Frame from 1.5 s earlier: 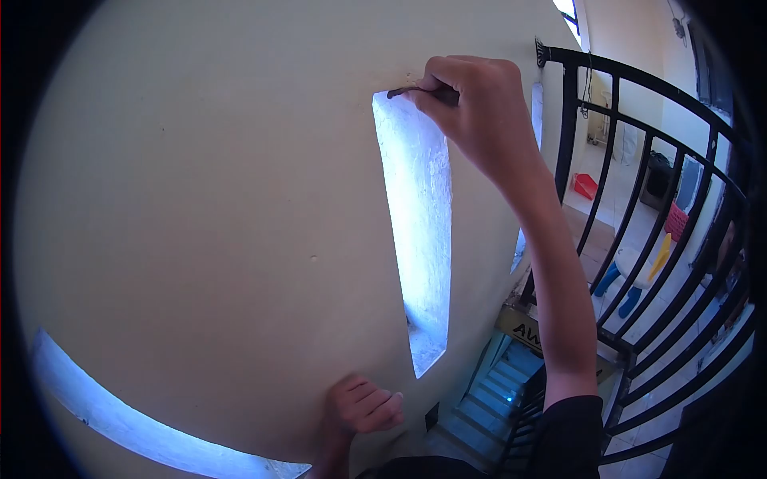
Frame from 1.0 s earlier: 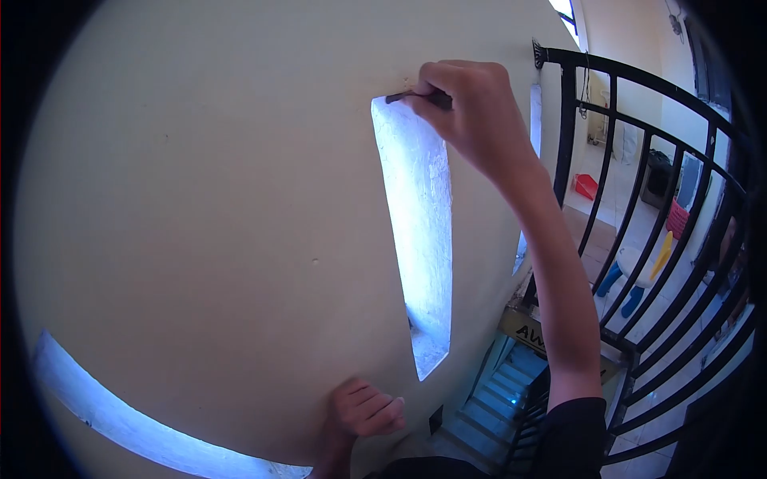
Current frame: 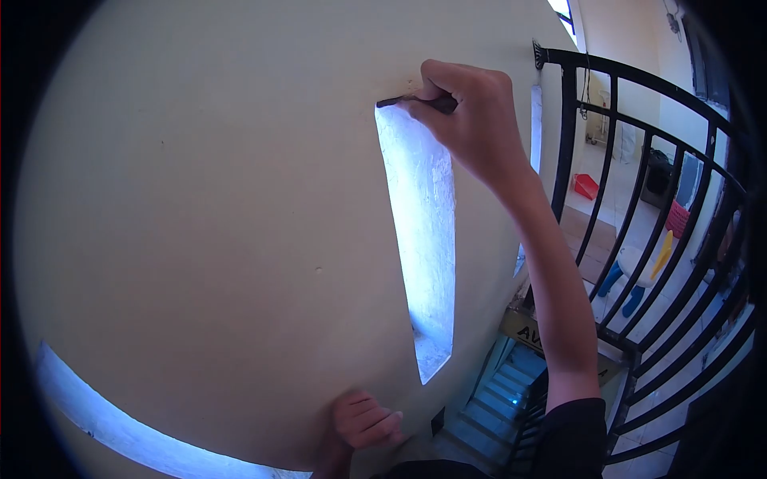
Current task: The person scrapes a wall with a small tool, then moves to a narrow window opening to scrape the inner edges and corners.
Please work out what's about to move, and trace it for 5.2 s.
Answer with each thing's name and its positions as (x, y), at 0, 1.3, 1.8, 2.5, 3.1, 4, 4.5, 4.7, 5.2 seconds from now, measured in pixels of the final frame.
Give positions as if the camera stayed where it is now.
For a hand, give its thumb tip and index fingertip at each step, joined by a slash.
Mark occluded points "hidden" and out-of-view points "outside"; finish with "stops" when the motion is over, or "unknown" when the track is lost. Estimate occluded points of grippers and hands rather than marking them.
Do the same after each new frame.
small dark folded scraping piece (sandpaper): (416, 101) (439, 96) (440, 93) (508, 449) (532, 392) (479, 329) (457, 299) (457, 303) (456, 224)
left hand: (400, 418)/(399, 415) (393, 418)/(395, 416) (394, 420)/(394, 417) (400, 409)/(398, 410) (399, 405)/(399, 405) (462, 326)/(461, 314) (443, 294)/(434, 286) (442, 301)/(432, 295) (439, 229)/(426, 224)
right hand: (409, 97)/(440, 108) (421, 96)/(455, 100) (429, 96)/(465, 103) (509, 442)/(509, 445) (534, 390)/(533, 386) (485, 333)/(489, 324) (462, 301)/(467, 295) (461, 305)/(467, 298) (463, 227)/(468, 216)

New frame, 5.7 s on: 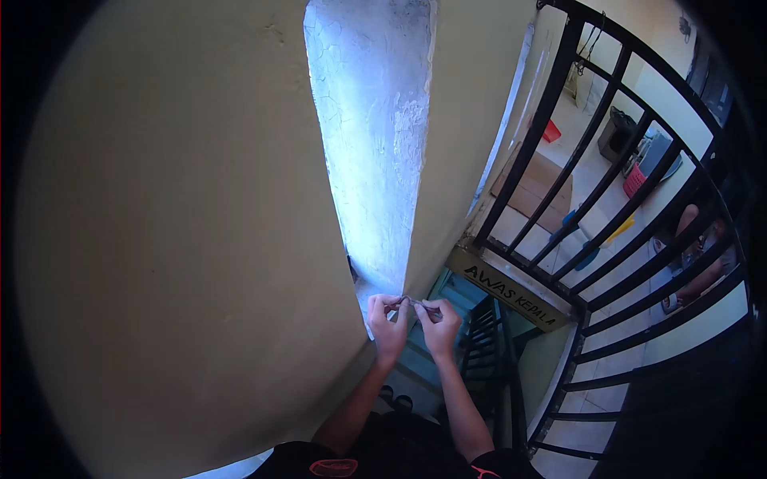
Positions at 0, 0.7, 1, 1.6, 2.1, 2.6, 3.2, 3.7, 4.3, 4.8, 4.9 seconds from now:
small dark folded scraping piece (sandpaper): (415, 304) (414, 308) (416, 288) (440, 322) (472, 380) (471, 378) (284, 454) outside outside hidden hidden
left hand: (406, 301)/(398, 301) (409, 308)/(396, 290) (410, 297)/(391, 274) (433, 321)/(415, 291) (413, 398)/(421, 391) (365, 433)/(364, 416) (286, 451)/(266, 432) (305, 460)/(292, 449) outside outside outside
right hand: (419, 305)/(424, 302) (416, 310)/(420, 305) (415, 289)/(419, 286) (440, 332)/(442, 327) (475, 385)/(474, 386) (474, 383)/(473, 385) (264, 447)/(276, 445) outside outside unknown

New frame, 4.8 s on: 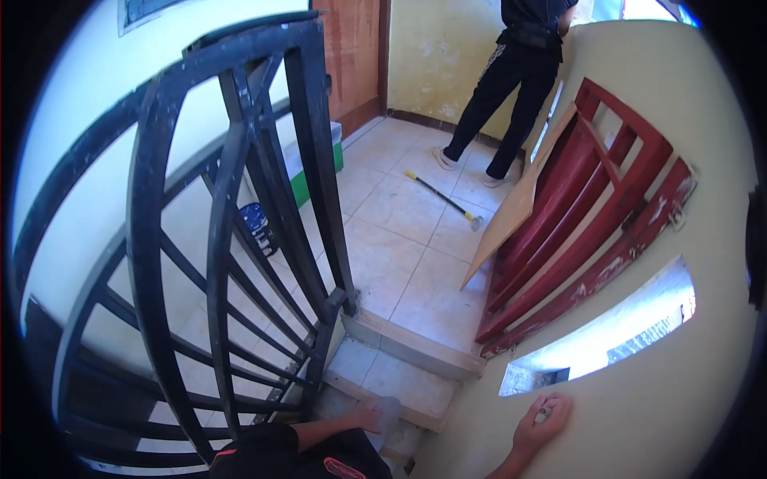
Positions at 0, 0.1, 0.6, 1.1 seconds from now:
small dark folded scraping piece (sandpaper): (544, 413) (538, 408) (533, 389) (496, 264)
left hand: (380, 432)/(384, 409) (375, 433)/(379, 412) (339, 404)/(363, 395) (454, 113)/(437, 90)
right hand: (539, 404)/(543, 413) (538, 400)/(544, 407) (527, 377)/(535, 389) (495, 268)/(501, 270)

